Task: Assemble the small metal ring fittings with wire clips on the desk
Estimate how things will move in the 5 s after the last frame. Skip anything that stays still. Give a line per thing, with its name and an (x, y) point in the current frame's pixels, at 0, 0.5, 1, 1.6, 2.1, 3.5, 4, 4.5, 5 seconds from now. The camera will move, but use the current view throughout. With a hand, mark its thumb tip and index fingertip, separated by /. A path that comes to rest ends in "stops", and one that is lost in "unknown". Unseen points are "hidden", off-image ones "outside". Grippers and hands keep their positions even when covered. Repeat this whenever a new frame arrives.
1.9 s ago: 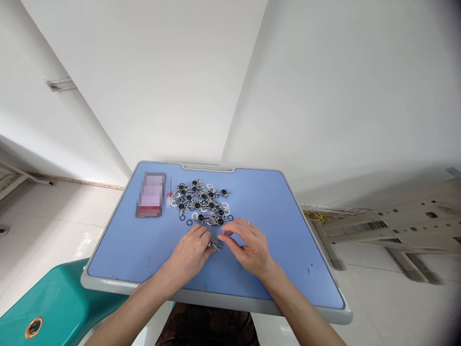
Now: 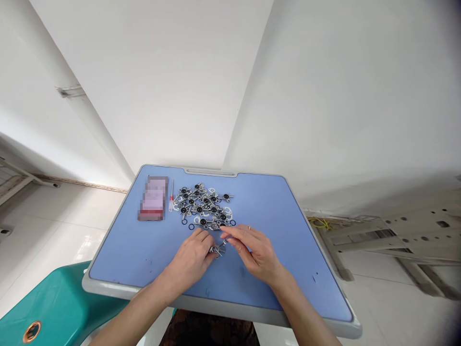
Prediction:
metal ring fitting with black center and wire clip: (215, 250) (216, 250) (215, 250) (216, 250) (214, 250) (206, 245) (210, 241) (214, 237) (212, 235)
small screwdriver with red and clear handle: (228, 239) (228, 240) (229, 242) (229, 241) (229, 244) (223, 251) (226, 246) (232, 242) (228, 239)
left hand: (215, 251)/(213, 252) (215, 252)/(213, 252) (215, 251)/(213, 252) (215, 251)/(212, 252) (215, 252)/(212, 252) (204, 250)/(208, 238) (209, 243)/(212, 241) (212, 239)/(215, 235) (212, 238)/(215, 232)
right hand: (231, 240)/(220, 232) (232, 241)/(219, 230) (231, 242)/(221, 236) (230, 241)/(217, 229) (226, 244)/(223, 243) (214, 257)/(219, 246) (222, 242)/(221, 245) (225, 238)/(222, 237) (224, 236)/(220, 235)

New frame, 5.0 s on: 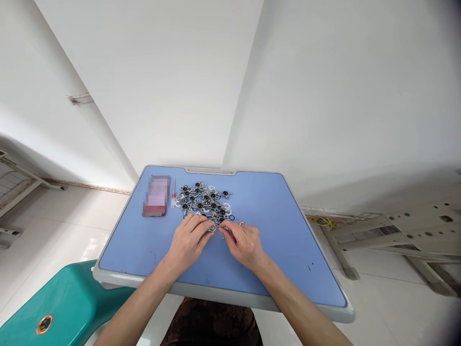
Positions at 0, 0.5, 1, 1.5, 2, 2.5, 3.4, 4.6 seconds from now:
small screwdriver with red and clear handle: (228, 232) (226, 230) (227, 230) (239, 226) (234, 236) (228, 230) (236, 224) (227, 227)
left hand: (212, 230)/(215, 225) (211, 230)/(214, 224) (211, 232)/(217, 225) (211, 233)/(214, 229) (211, 237)/(213, 234) stops
right hand: (223, 228)/(220, 228) (221, 226)/(219, 227) (221, 227)/(219, 228) (233, 224)/(230, 229) (227, 236)/(224, 241) (215, 233)/(216, 237) (232, 217)/(226, 220) (227, 224)/(222, 227)

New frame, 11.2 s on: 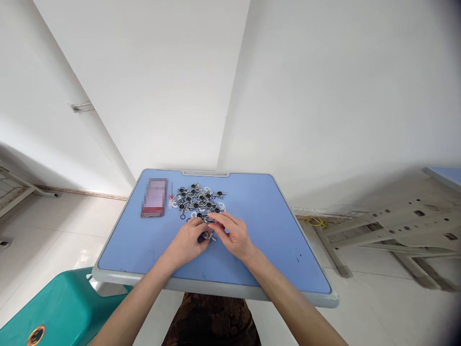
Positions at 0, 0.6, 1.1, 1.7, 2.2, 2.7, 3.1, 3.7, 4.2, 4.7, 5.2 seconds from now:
metal ring fitting with black center and wire clip: (206, 235) (208, 236) (213, 243) (213, 240) stops
right hand: (214, 224)/(208, 215) (216, 217)/(212, 205) (206, 207)/(201, 199) (209, 208)/(204, 198) (213, 220)/(207, 214) (216, 224)/(210, 226) (218, 225)/(215, 226) (222, 224)/(209, 220) (218, 224)/(213, 218) (217, 223)/(218, 224) (220, 225)/(214, 220)

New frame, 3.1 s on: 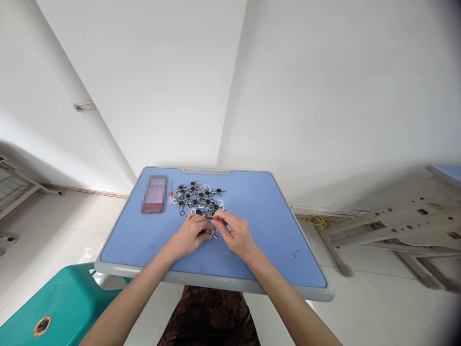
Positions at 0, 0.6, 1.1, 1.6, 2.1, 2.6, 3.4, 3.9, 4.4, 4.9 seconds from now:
small screwdriver with red and clear handle: (219, 224) (216, 224) (219, 223) (220, 223) (220, 223) (220, 225) (218, 224) (217, 211) (216, 213) (216, 216)
right hand: (215, 221)/(213, 222) (219, 220)/(207, 216) (216, 220)/(211, 214) (215, 218)/(216, 220) (218, 221)/(212, 216) (216, 221)/(214, 221) (212, 219)/(212, 221) (209, 200)/(211, 203) (209, 205)/(210, 208) (214, 211)/(208, 209)

